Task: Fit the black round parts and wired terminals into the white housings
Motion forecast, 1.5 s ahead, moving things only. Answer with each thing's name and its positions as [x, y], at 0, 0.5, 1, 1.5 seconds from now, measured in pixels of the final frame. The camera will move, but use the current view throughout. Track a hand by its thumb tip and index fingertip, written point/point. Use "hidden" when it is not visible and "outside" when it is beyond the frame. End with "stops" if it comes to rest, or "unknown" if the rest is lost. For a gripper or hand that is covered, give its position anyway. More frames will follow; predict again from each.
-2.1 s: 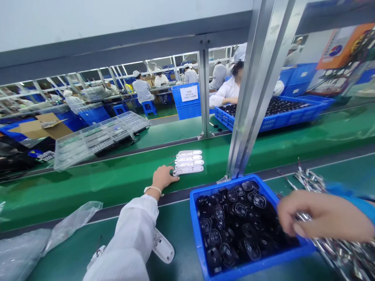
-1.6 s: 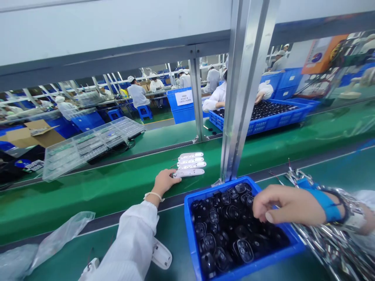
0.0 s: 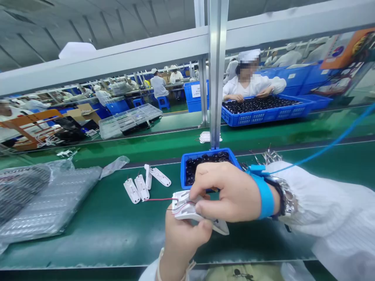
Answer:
white housing with wires: [196, 211] [209, 218] [222, 251] [221, 250]
left hand: [212, 217]/[208, 202] [216, 226]/[214, 212] [202, 257]/[215, 222] [205, 246]/[217, 215]
right hand: [198, 206]/[190, 203] [205, 200]/[205, 206] [213, 231]/[213, 232] [214, 225]/[211, 228]

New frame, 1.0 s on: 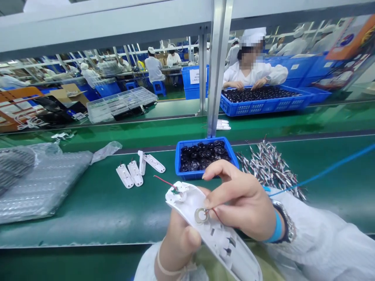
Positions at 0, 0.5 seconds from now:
left hand: [192, 239]/[207, 205] [195, 228]/[209, 199]

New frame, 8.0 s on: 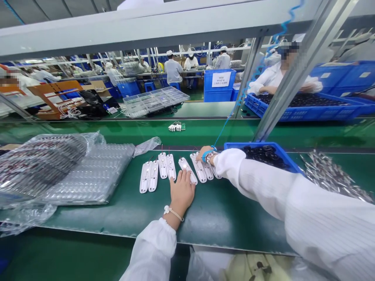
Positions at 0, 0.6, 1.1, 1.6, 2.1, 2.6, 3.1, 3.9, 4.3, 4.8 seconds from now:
white housing with wires: [187, 170] [181, 165] stops
white housing with wires: hidden [206, 161] [217, 166] [224, 185] [271, 203] [333, 193] [293, 187] [285, 183] [285, 187] [283, 189]
wired metal terminal: hidden hidden hidden hidden [338, 155] outside [344, 164] [303, 169] stops
left hand: [193, 183]/[192, 172] [220, 171]/[214, 161] [226, 168]/[211, 165] [234, 187]/[219, 187] [277, 196]/[260, 191] [322, 184]/[329, 180] [292, 183]/[291, 177] [294, 192]/[274, 176] [292, 198]/[275, 180] [290, 200]/[273, 181]
right hand: [197, 157]/[202, 156] [235, 159]/[240, 167] [357, 190]/[345, 190] [303, 177]/[305, 180] [345, 158]/[339, 158] outside [361, 168]/[363, 171] [312, 169]/[305, 171] [312, 171]/[305, 169] [313, 171]/[307, 172]

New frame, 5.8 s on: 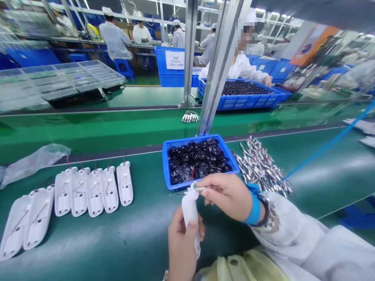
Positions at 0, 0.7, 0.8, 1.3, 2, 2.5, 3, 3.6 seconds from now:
white housing with wires: [191, 219] [177, 208] [175, 207] [179, 198] [182, 201] [182, 206] [193, 216] [205, 232]
wired metal terminal: [200, 189] [187, 183] [186, 183] [187, 188] [187, 183] [186, 190] [187, 190] [193, 195]
black round cap: hidden hidden hidden hidden hidden [208, 179] [213, 190] [206, 195]
left hand: [194, 214]/[197, 213] [184, 206]/[191, 204] [183, 206]/[189, 203] [189, 213]/[181, 203] [183, 212]/[187, 203] [179, 214]/[188, 200] [181, 219]/[191, 202] [187, 226]/[197, 210]
right hand: [201, 193]/[196, 192] [190, 187]/[188, 186] [191, 186]/[187, 185] [184, 188]/[189, 193] [205, 158]/[196, 155] [208, 181]/[207, 177] [208, 199]/[209, 190] [210, 201]/[203, 186]

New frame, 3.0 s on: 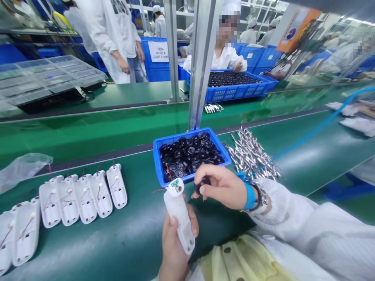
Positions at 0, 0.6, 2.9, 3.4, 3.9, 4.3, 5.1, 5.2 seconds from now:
white housing with wires: [179, 216] hidden [279, 84] [230, 97] [259, 100] stops
white housing with wires: [117, 186] [117, 186] [117, 186] [117, 186] [117, 186] [124, 177] [167, 235] [169, 236]
wired metal terminal: hidden hidden hidden hidden hidden [243, 141] [215, 181] [214, 187]
black round cap: [203, 186] [196, 191] hidden hidden hidden hidden hidden hidden
left hand: [175, 217]/[185, 199] [180, 223]/[191, 206] unknown
right hand: [199, 195]/[200, 186] [200, 197]/[192, 183] [244, 116]/[241, 117] [224, 116]/[226, 116] [224, 152]/[228, 152] [242, 144]/[246, 147] [225, 185]/[229, 197] [224, 191]/[226, 202]

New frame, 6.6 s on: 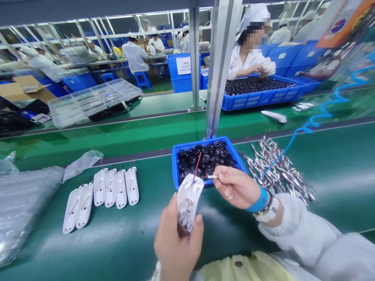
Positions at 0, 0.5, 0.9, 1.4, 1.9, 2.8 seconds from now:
white housing with wires: [189, 203] [191, 202] [196, 212] [190, 206] [183, 201] [192, 215]
wired metal terminal: [212, 177] [211, 177] [206, 179] [190, 176] [187, 175] hidden
black round cap: hidden hidden hidden hidden [200, 146] [195, 180]
left hand: [195, 215]/[178, 196] [196, 212]/[182, 194] [197, 213]/[203, 204] [186, 202]/[200, 206] [180, 194]/[187, 184] [188, 210]/[202, 207]
right hand: [218, 177]/[217, 178] [217, 173]/[218, 179] [208, 181]/[203, 177] [199, 184]/[188, 171] [204, 150]/[202, 152] [195, 181]/[198, 177]

